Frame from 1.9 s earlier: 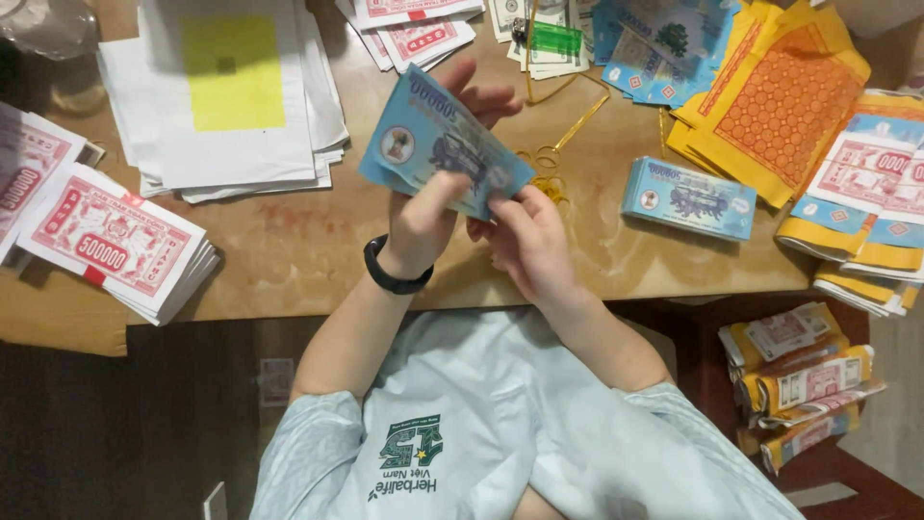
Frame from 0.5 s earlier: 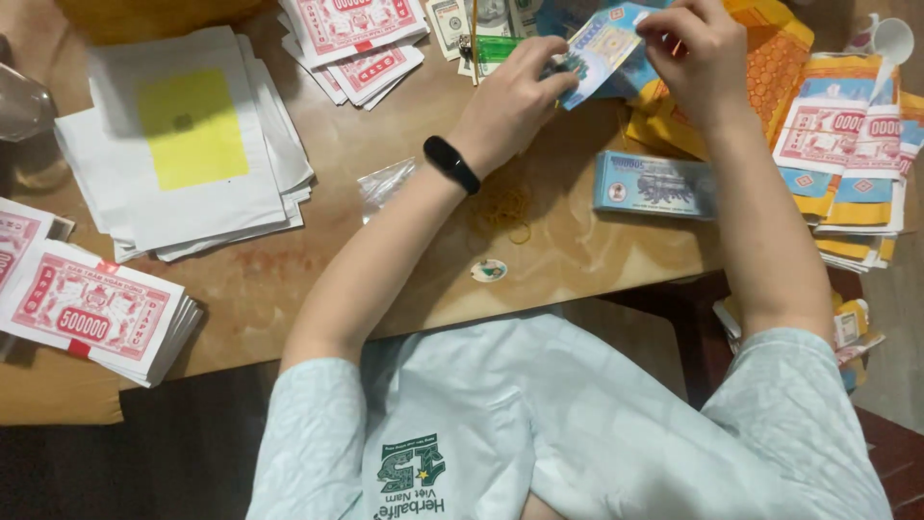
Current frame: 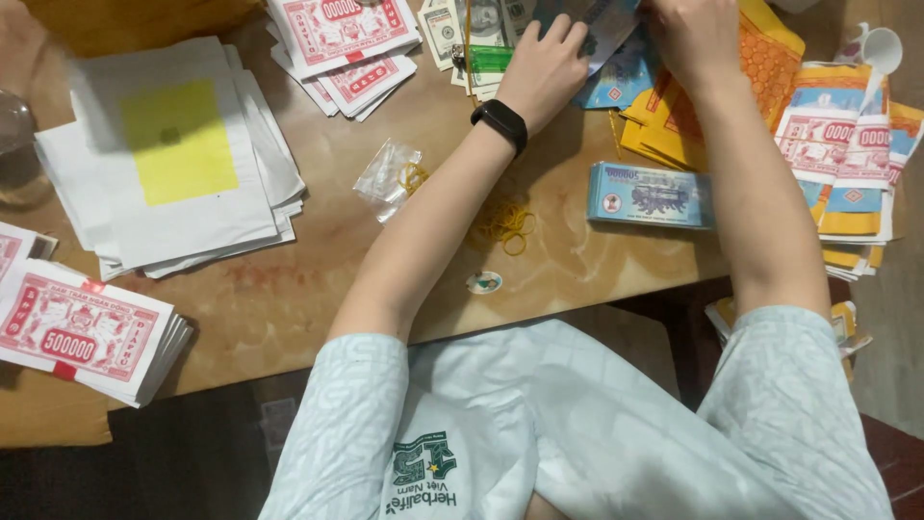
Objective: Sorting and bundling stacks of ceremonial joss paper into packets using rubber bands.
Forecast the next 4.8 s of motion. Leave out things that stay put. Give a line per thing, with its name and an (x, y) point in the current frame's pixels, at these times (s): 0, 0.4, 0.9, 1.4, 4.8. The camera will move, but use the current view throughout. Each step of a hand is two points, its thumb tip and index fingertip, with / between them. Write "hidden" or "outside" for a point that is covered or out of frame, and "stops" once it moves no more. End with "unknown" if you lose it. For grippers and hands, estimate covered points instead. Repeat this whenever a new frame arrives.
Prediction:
blue joss banknote: (603, 23) (614, 38) (590, 51) stops
orange patterned joss paper bundle: (765, 75) (765, 75) (765, 75) (677, 116) hidden
left hand: (576, 67)/(567, 68) (595, 101)/(581, 67) (283, 157)/(282, 130) (141, 180)/(85, 168) (230, 101)/(205, 108)
right hand: (657, 17)/(653, 10) (670, 21)/(666, 14) (786, 90)/(788, 95) (742, 86)/(755, 81) unknown

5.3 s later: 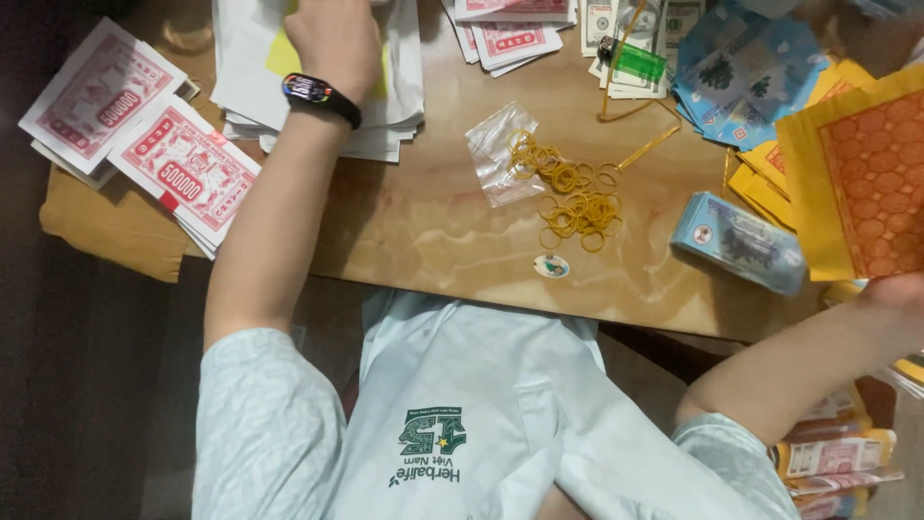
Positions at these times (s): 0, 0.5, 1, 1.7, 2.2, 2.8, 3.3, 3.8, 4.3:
orange patterned joss paper bundle: hidden hidden (534, 198) (658, 151) (622, 127) (584, 180) (569, 219) (582, 239) (598, 173)
white joss sheets with yellow square: (329, 43) (497, 119) (434, 210) (561, 187) (566, 198) (562, 209) (557, 263) (611, 268) (647, 83)
left hand: (348, 11)/(348, 19) (479, 56)/(499, 52) (511, 108)/(546, 114) (569, 246)/(620, 196) (559, 276)/(571, 200) (494, 192)/(498, 169) (453, 201)/(491, 208) (578, 229)/(593, 208) (596, 189)/(582, 156)

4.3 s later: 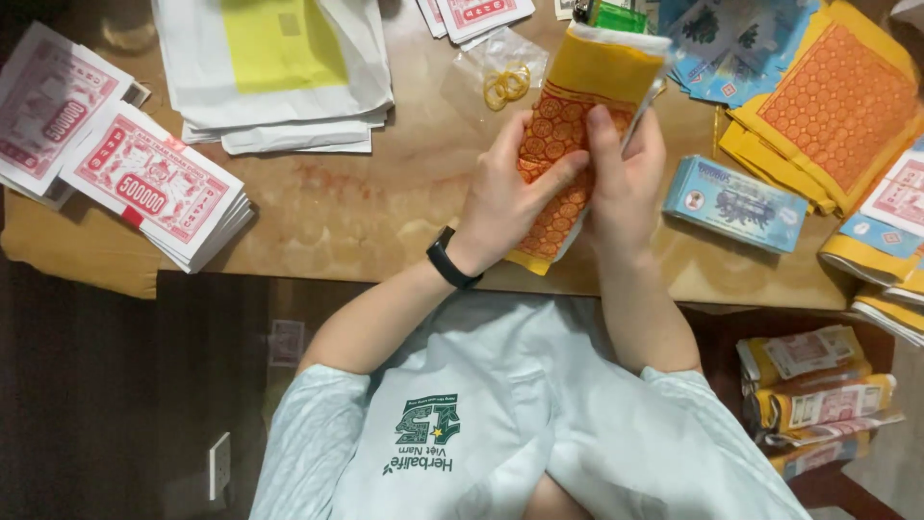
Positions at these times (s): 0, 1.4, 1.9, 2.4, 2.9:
orange patterned joss paper bundle: (577, 142) (533, 161) (523, 154) (508, 138) (525, 60)
white joss sheets with yellow square: (621, 38) (580, 171) (569, 168) (553, 151) hidden
blue joss banknotes with tree print: (700, 29) (691, 29) (701, 3) (667, 135) (536, 150)
left hand: (577, 159)/(559, 125) (537, 177)/(546, 153) (526, 171)/(539, 148) (515, 148)/(510, 112) (510, 142)/(510, 106)
right hand: (605, 121)/(612, 86) (722, 32)/outside (731, 43)/(715, 7) (634, 153)/(640, 123) (526, 153)/(537, 116)

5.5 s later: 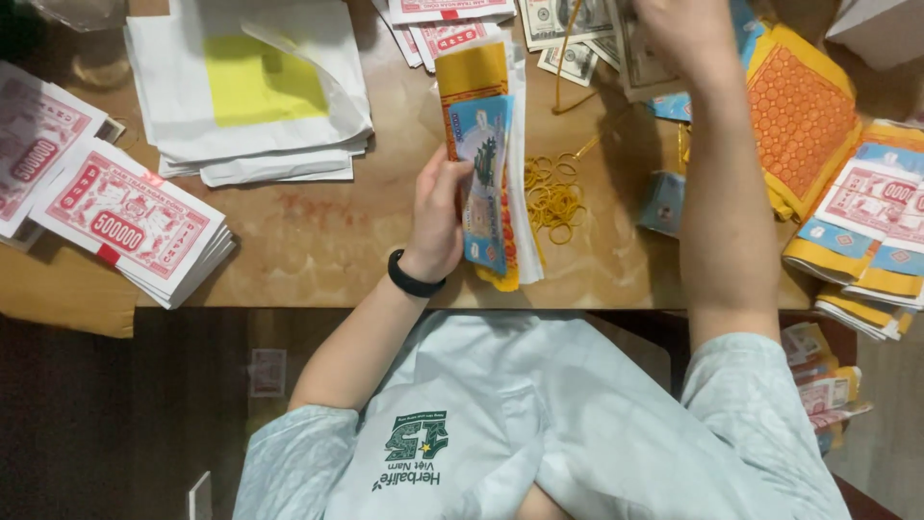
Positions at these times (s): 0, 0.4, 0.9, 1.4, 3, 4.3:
orange patterned joss paper bundle: (481, 144) (478, 148) (486, 164) (527, 154) (393, 134) (443, 123)
white joss sheets with yellow square: (525, 202) (506, 162) (509, 173) hidden (448, 160) hidden
blue joss banknotes with tree print: (484, 176) (469, 155) (475, 157) (523, 185) (393, 145) (432, 86)
imitation dollar bill: (642, 51) (599, 171) (528, 204) hidden hidden hidden
red and white joss note: (450, 7) (450, 7) (450, 7) (450, 7) outside (500, 136)
left hand: (467, 163)/(483, 140) (459, 157)/(476, 126) (471, 170)/(488, 145) (499, 179)/(492, 131) (377, 132)/(397, 117) (426, 135)/(431, 102)
right hand: outside (600, 158)/(644, 93) (538, 197)/(528, 169) (559, 166)/(555, 131) outside (502, 181)/(473, 148)

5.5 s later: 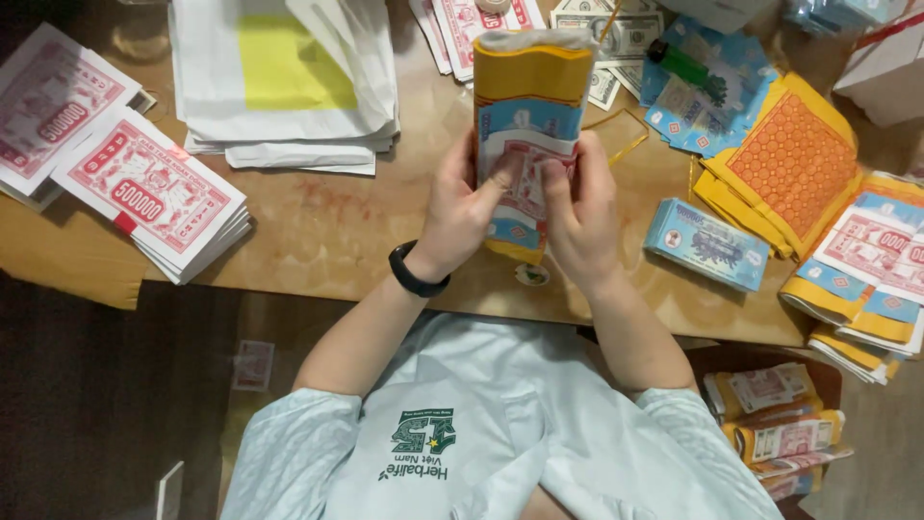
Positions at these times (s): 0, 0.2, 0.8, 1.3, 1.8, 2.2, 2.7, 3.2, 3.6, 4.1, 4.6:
orange patterned joss paper bundle: (528, 137) (540, 135) (409, 93) (424, 100) (438, 103) (461, 122) (510, 163) (501, 158) (552, 146) (529, 109) (536, 135)
blue joss banknotes with tree print: (528, 121) (538, 120) (381, 50) (406, 60) (422, 69) (451, 91) (505, 131) (490, 123) (549, 146) (520, 127) hidden
red and white joss note: (528, 181) (542, 175) (426, 116) (440, 130) (454, 136) (473, 158) (514, 201) (509, 193) (540, 186) (574, 178) (576, 109)
yellow rubber band: hidden hidden (503, 118) (503, 118) (509, 116) (539, 114) (563, 136) (593, 163) (610, 175) (592, 150) (593, 144)
left hand: (513, 158)/(511, 121) (517, 155)/(516, 114) (388, 102)/(409, 74) (403, 108)/(426, 82) (417, 114)/(438, 86) (440, 130)/(464, 107) (486, 164)/(508, 139) (482, 163)/(503, 138) (516, 176)/(508, 136) (567, 183)/(563, 161) (512, 250)/(525, 251)
right hand: (551, 158)/(549, 138) (556, 157)/(573, 129) (557, 172)/(555, 154) (520, 125)/(516, 112) (521, 128)/(521, 118) (546, 117)/(546, 113) (556, 182)/(539, 178) (607, 175)/(576, 154) (558, 181)/(568, 147) (566, 176)/(581, 147) (562, 154)/(566, 141)

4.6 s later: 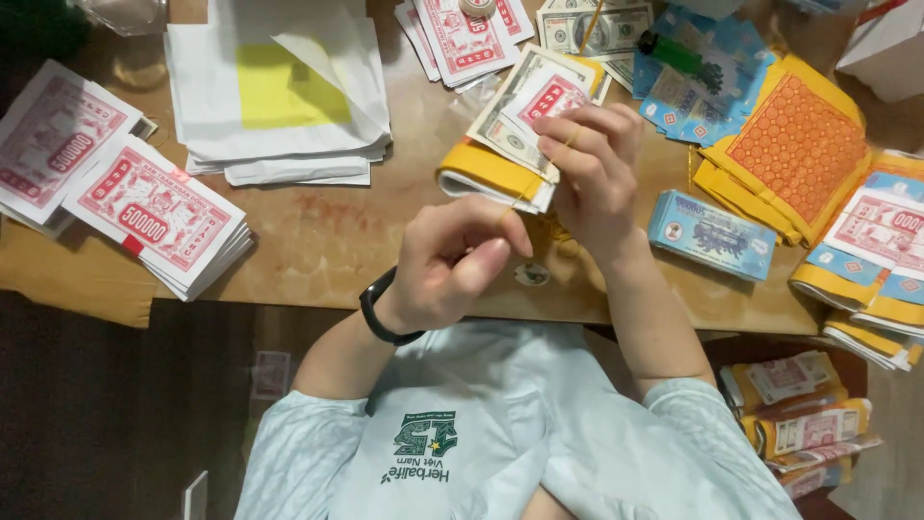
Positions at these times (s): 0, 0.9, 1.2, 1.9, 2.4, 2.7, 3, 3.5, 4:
orange patterned joss paper bundle: (517, 133) (579, 164) (601, 113) (528, 116) (535, 117) (519, 150) (522, 166) (560, 176) outside
blue joss banknotes with tree print: hidden hidden (594, 122) (525, 91) (532, 68) (522, 138) (524, 155) (552, 153) outside
imitation dollar bill: (528, 108) (578, 142) hidden hidden hidden hidden hidden hidden hidden
red and white joss note: (554, 104) (597, 116) (555, 157) (522, 155) (539, 138) (520, 198) (535, 204) (579, 208) outside
left hand: (496, 248)/(510, 248) (421, 174)/(451, 181) (485, 116)/(477, 87) (500, 119)/(508, 82) (505, 135)/(517, 99) (525, 146)/(530, 123) (539, 155)/(550, 125) (503, 127)/(506, 77) (437, 147)/(442, 119)
right hand: (545, 150)/(546, 136) (575, 177)/(615, 171) (605, 148)/(628, 114) (556, 151)/(543, 134) (562, 143)/(557, 128) (553, 166)/(540, 156) (533, 209)/(529, 184) (598, 250)/(597, 220) outside

